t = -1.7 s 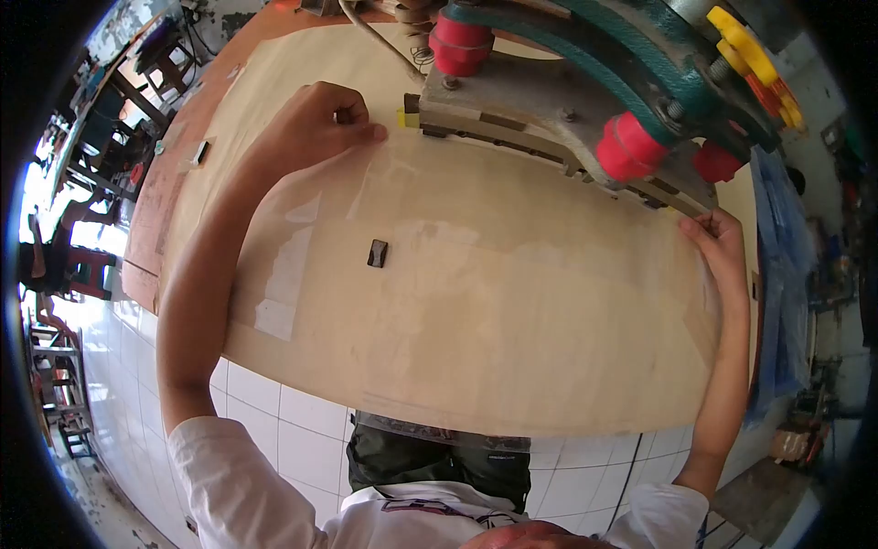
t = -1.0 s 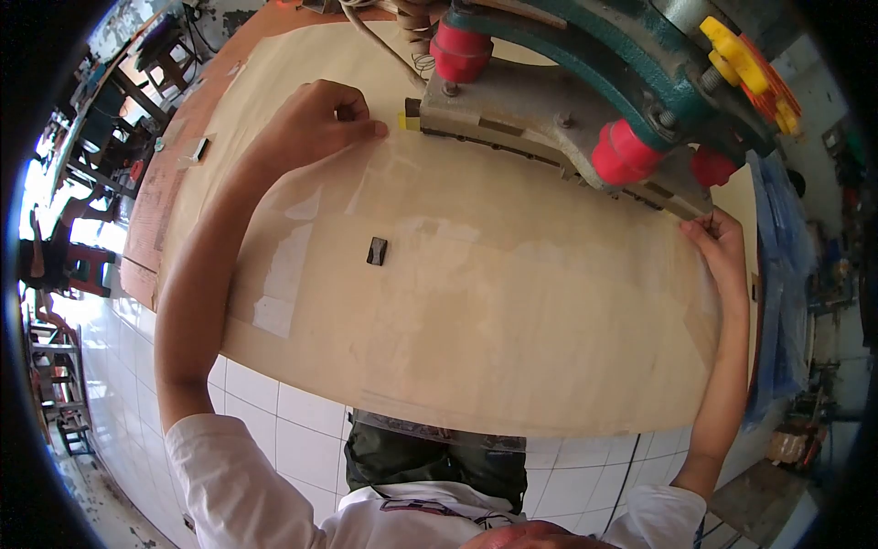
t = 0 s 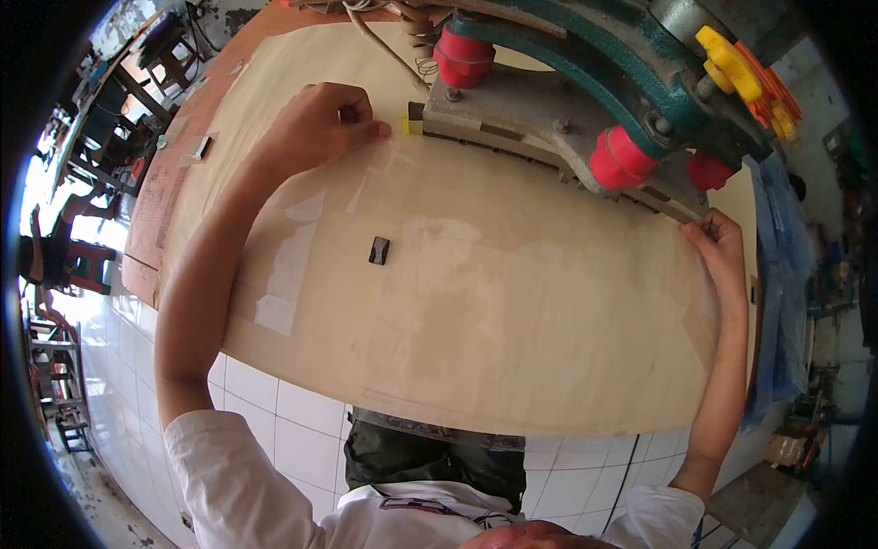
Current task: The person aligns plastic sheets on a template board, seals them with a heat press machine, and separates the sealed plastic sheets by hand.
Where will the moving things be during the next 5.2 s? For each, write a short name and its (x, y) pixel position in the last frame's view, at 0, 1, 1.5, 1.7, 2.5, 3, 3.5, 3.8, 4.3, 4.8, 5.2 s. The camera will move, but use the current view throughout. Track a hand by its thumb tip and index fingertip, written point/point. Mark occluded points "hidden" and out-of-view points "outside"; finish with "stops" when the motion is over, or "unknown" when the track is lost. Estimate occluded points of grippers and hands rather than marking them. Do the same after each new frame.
clear plastic sheet: (494, 280) (492, 282) (493, 283) (494, 283) (494, 284) (492, 288) (490, 288) (491, 287) (491, 286) (492, 286) (507, 294)
left hand: (379, 132)/(354, 133) (377, 159)/(413, 144) (373, 169)/(418, 141) (370, 170)/(421, 138) (373, 172)/(421, 140) (373, 177)/(419, 151) (373, 175)/(415, 149) (368, 176)/(416, 148) (371, 175)/(417, 148) (376, 177)/(419, 150) (368, 178)/(423, 148)

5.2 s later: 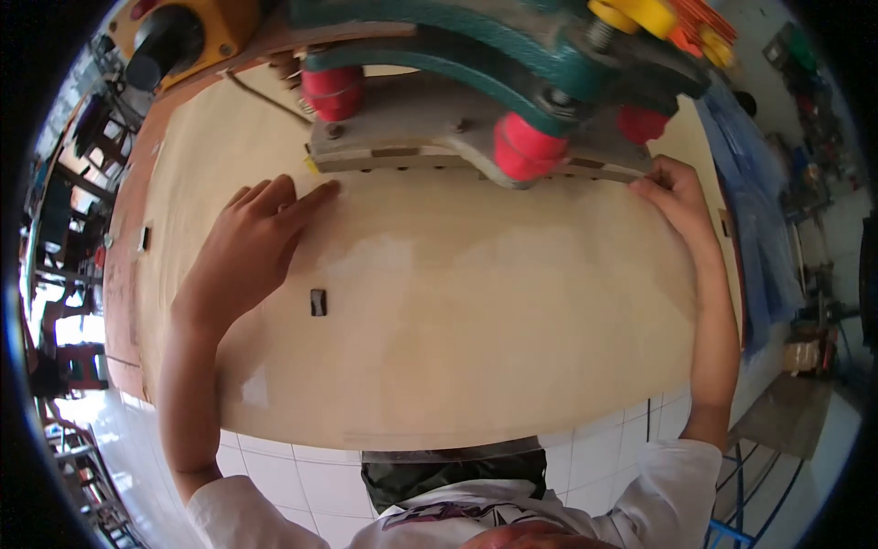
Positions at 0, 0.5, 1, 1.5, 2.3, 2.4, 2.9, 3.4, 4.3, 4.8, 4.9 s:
clear plastic sheet: (460, 302) (476, 302) (480, 304) (472, 301) (462, 296) (462, 296) (462, 296) (462, 296) (460, 297) (437, 311) (439, 312)
left hand: (288, 233)/(329, 187) (294, 228)/(337, 186) (291, 230)/(336, 182) (288, 235)/(334, 186) (230, 249)/(246, 206) (170, 261)/(174, 231) (140, 293)/(143, 282) (144, 297)/(147, 286) (305, 257)/(320, 226) (301, 248)/(322, 214) (301, 245)/(323, 213)
right hand: (635, 182)/(644, 186) (634, 184)/(641, 187) (634, 182)/(639, 184) (634, 182)/(640, 184) (761, 180)/(760, 182) (765, 221)/(764, 225) (729, 300)/(723, 303) (741, 300)/(730, 304) (601, 283)/(611, 222) (585, 281)/(595, 218) (586, 280)/(596, 216)

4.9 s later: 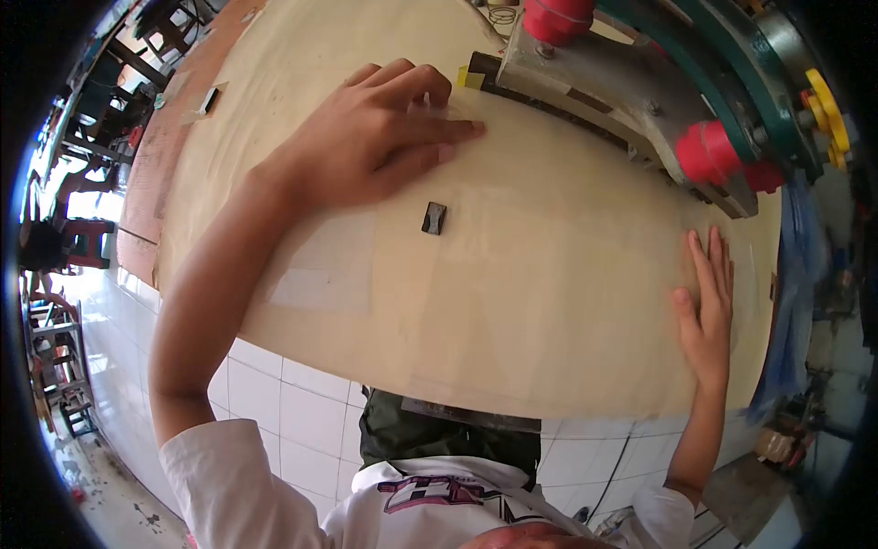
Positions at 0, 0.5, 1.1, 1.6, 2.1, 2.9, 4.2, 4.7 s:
clear plastic sheet: (524, 270) (524, 270) (524, 269) (527, 269) (530, 269) (531, 268) (544, 271) (544, 268)

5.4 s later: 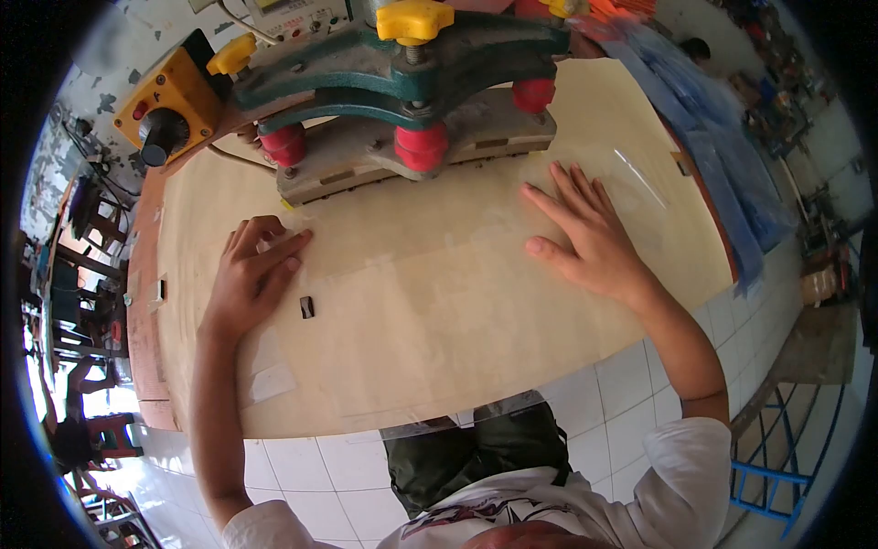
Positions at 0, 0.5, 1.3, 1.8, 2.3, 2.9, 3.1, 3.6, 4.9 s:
clear plastic sheet: (435, 294) (429, 284) (443, 269) (443, 269) (443, 269) (443, 269) (443, 269) (443, 273) (412, 348)
left hand: (288, 264)/(301, 235) (279, 257)/(290, 235) (117, 281)/(121, 270) (116, 283)/(120, 273) (117, 283)/(122, 273) (116, 283)/(121, 274) (116, 284)/(121, 274) (117, 279)/(123, 268) (393, 363)/(382, 307)

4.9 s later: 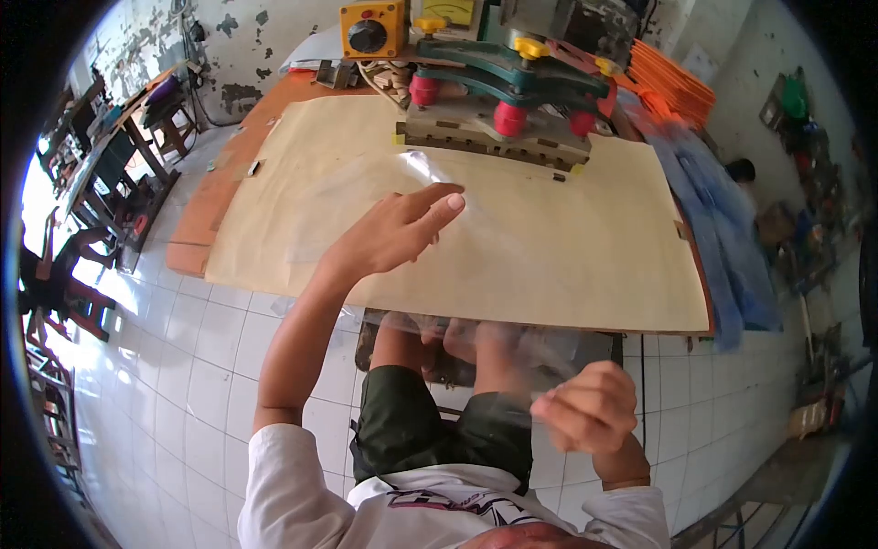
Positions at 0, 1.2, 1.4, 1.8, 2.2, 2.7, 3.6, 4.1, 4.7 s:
clear plastic sheet: (439, 281) (462, 310) (445, 306) (439, 303) (442, 295) (451, 293) (510, 277) (506, 267) (485, 274)
left hand: (456, 207)/(454, 193) (434, 293)/(450, 145) (386, 242)/(397, 106) (339, 228)/(358, 113) (346, 228)/(353, 114) (366, 236)/(373, 128) (406, 191)/(390, 202) (448, 162)/(438, 157) (486, 162)/(484, 165)
right hand: (547, 398)/(544, 403) (668, 293)/(669, 272) (645, 311)/(643, 294) (630, 327)/(625, 310) (624, 281)/(624, 272) (627, 270)/(619, 261) (701, 231)/(688, 243) (664, 200)/(670, 180) (498, 165)/(500, 162)

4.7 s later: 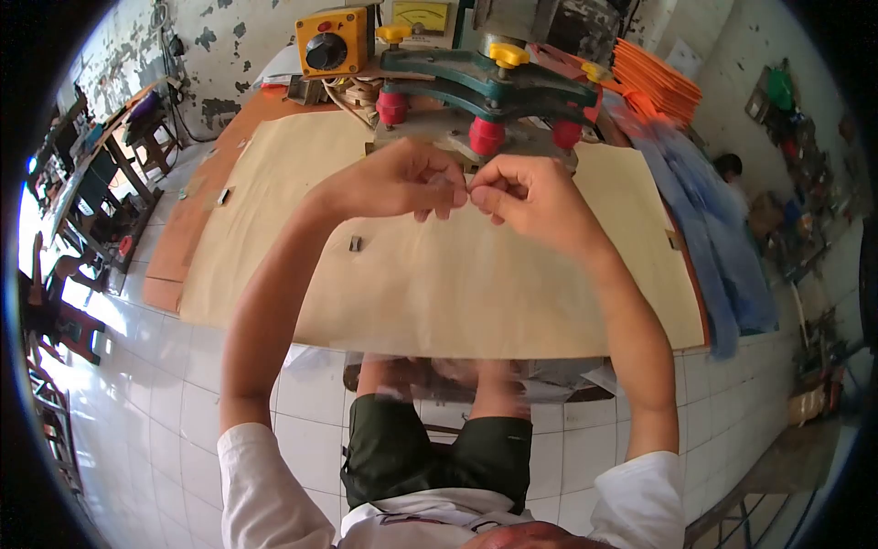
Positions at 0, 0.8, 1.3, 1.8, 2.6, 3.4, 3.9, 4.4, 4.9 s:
clear plastic sheet: (466, 302) (465, 267) (464, 275) (452, 281) (447, 290) (453, 279) (450, 268) (453, 263) (452, 259)
left hand: (459, 195)/(457, 198) (444, 226)/(443, 223) (450, 235)/(447, 235) (446, 234)/(441, 236) (443, 247)/(432, 243) (444, 236)/(439, 236) (450, 234)/(439, 236) (442, 228)/(436, 229) (437, 216)/(429, 220)
right hand: (473, 198)/(475, 193) (478, 206)/(483, 213) (471, 217)/(466, 204) (469, 221)/(461, 208) (462, 230)/(457, 219) (476, 220)/(475, 211) (478, 223)/(452, 206) (484, 217)/(469, 206) (498, 200)/(487, 193)

